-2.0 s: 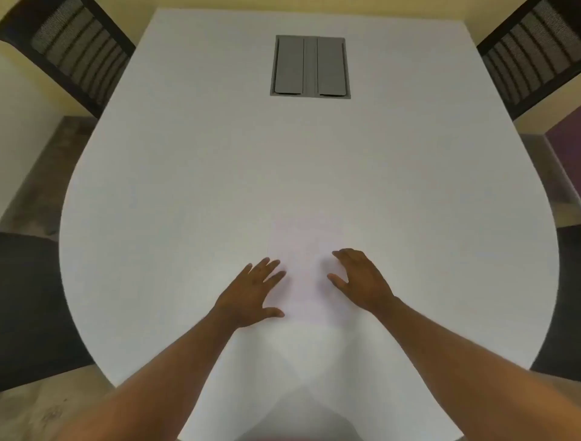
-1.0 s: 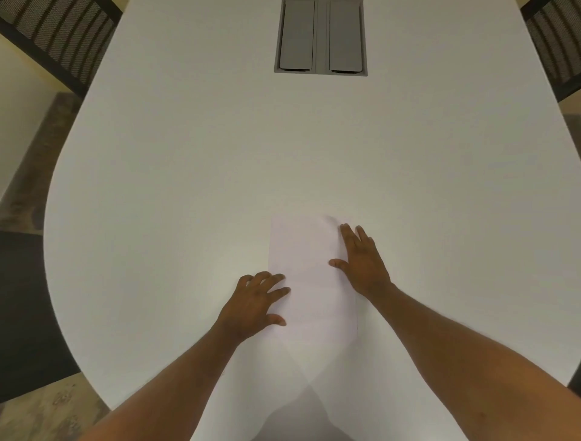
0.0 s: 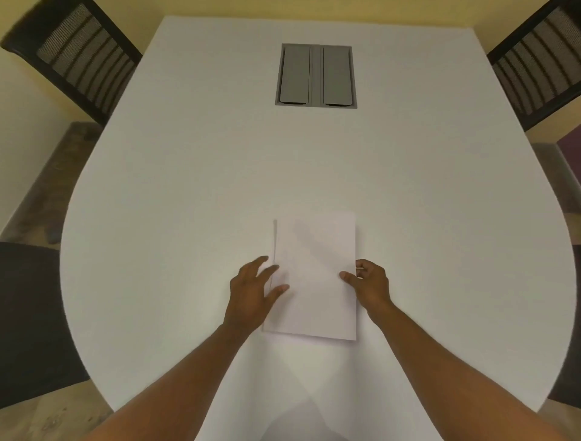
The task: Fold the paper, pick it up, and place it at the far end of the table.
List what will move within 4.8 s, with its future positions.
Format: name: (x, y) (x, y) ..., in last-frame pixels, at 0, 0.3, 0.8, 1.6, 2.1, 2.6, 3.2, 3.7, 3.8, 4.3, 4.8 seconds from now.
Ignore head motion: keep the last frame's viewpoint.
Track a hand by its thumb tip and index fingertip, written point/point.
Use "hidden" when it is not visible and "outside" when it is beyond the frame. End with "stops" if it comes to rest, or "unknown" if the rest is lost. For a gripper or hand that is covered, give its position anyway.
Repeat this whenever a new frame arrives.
white paper sheet: (313, 275) (322, 278) (354, 301) (546, 353) outside outside outside outside outside outside outside
left hand: (286, 284)/(275, 268) (272, 247)/(260, 245) (319, 248)/(319, 242) (508, 272)/(512, 274) outside outside outside outside outside outside outside
right hand: (338, 275)/(346, 270) (356, 283)/(361, 273) (399, 336)/(399, 313) outside outside outside outside outside outside outside outside

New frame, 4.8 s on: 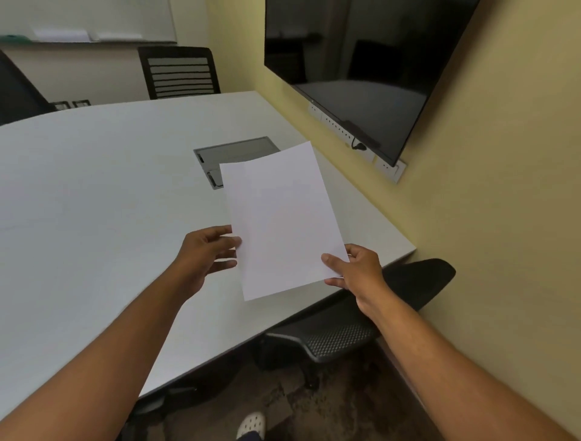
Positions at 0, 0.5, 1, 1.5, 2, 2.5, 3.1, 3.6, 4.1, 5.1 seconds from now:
white paper sheet: (282, 219) (292, 213) (293, 234) (297, 242) stops
left hand: (238, 239)/(239, 230) (265, 231)/(262, 226) (271, 250)/(270, 242) (277, 255)/(272, 249) (281, 259)/(270, 250) (301, 268)/(285, 257) (300, 268)/(284, 258) (291, 250)/(271, 234) (216, 227)/(173, 199) unknown
right hand: (324, 255)/(326, 251) (333, 234)/(335, 233) (332, 252)/(333, 245) (333, 259)/(337, 254) (331, 257)/(338, 250) (338, 260)/(325, 245) (337, 259)/(324, 244) (324, 238)/(317, 223) (241, 206)/(233, 174) outside

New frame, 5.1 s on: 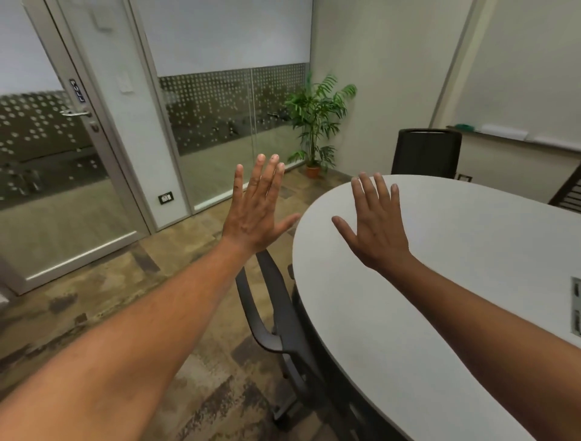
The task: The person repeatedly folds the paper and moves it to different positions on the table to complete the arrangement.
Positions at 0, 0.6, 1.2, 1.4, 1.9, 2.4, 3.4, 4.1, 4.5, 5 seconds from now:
left hand: (298, 213)/(275, 164) (265, 160)/(248, 120) (239, 139)/(231, 105) (244, 135)/(239, 103) (274, 129)/(275, 102) (296, 128)/(305, 107) (371, 153)/(393, 139) (377, 190)/(401, 197) (378, 200)/(398, 212) (378, 204)/(396, 215)
right hand: (337, 214)/(357, 181) (291, 157)/(310, 132) (258, 141)/(280, 122) (261, 134)/(283, 117) (291, 131)/(313, 120) (304, 128)/(325, 120) (372, 156)/(392, 157) (379, 198)/(395, 207) (396, 220)/(406, 227) (398, 228)/(413, 239)

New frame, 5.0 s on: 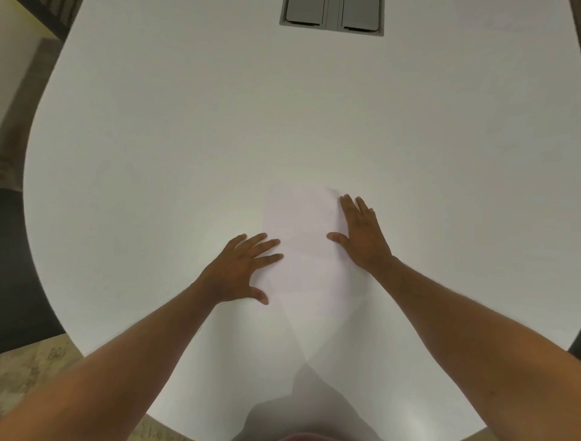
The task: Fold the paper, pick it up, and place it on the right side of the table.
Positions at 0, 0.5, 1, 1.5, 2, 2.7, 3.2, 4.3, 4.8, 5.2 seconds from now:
white paper sheet: (307, 247) (308, 249) (309, 249) (358, 278) (520, 358) outside outside outside (535, 240) (508, 240)
left hand: (273, 299)/(280, 250) (272, 299)/(279, 250) (255, 221)/(245, 212) (324, 211)/(327, 212) (470, 275)/(480, 286) outside outside outside (536, 284)/(519, 282) (510, 280)/(488, 275)
right hand: (330, 231)/(345, 200) (324, 260)/(332, 247) (343, 267)/(343, 251) (394, 342)/(401, 311) outside/(576, 426) outside outside outside outside (566, 239)/(565, 228)

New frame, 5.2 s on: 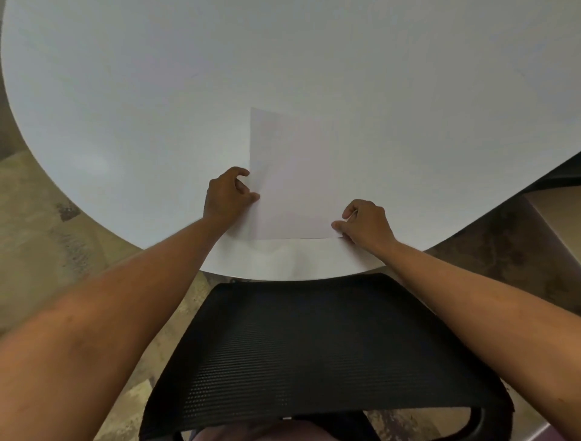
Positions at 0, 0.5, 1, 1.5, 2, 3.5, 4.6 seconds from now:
left hand: (258, 196)/(248, 176) (263, 221)/(258, 185) (269, 220)/(266, 181) (273, 219)/(265, 175) (264, 180)/(233, 110) outside outside
right hand: (334, 226)/(346, 221) (328, 232)/(334, 195) (335, 226)/(337, 188) (332, 225)/(338, 183) (322, 144)/(334, 92) outside outside

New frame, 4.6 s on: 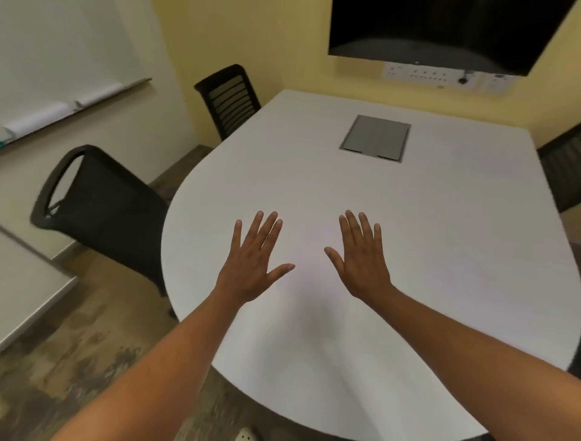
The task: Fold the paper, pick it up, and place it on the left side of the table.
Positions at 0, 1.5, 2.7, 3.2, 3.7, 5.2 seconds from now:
white paper sheet: (310, 255) (310, 255) (310, 255) (324, 259) (325, 254) (140, 169)
left hand: (291, 264)/(277, 220) (293, 276)/(302, 259) (293, 276)/(300, 262) (293, 275)/(301, 262) (298, 266)/(301, 254) (107, 190)/(118, 180)
right hand: (331, 247)/(345, 219) (336, 248)/(349, 234) (342, 249)/(363, 235) (343, 251)/(356, 235) (342, 249)/(345, 243) (164, 132)/(172, 131)

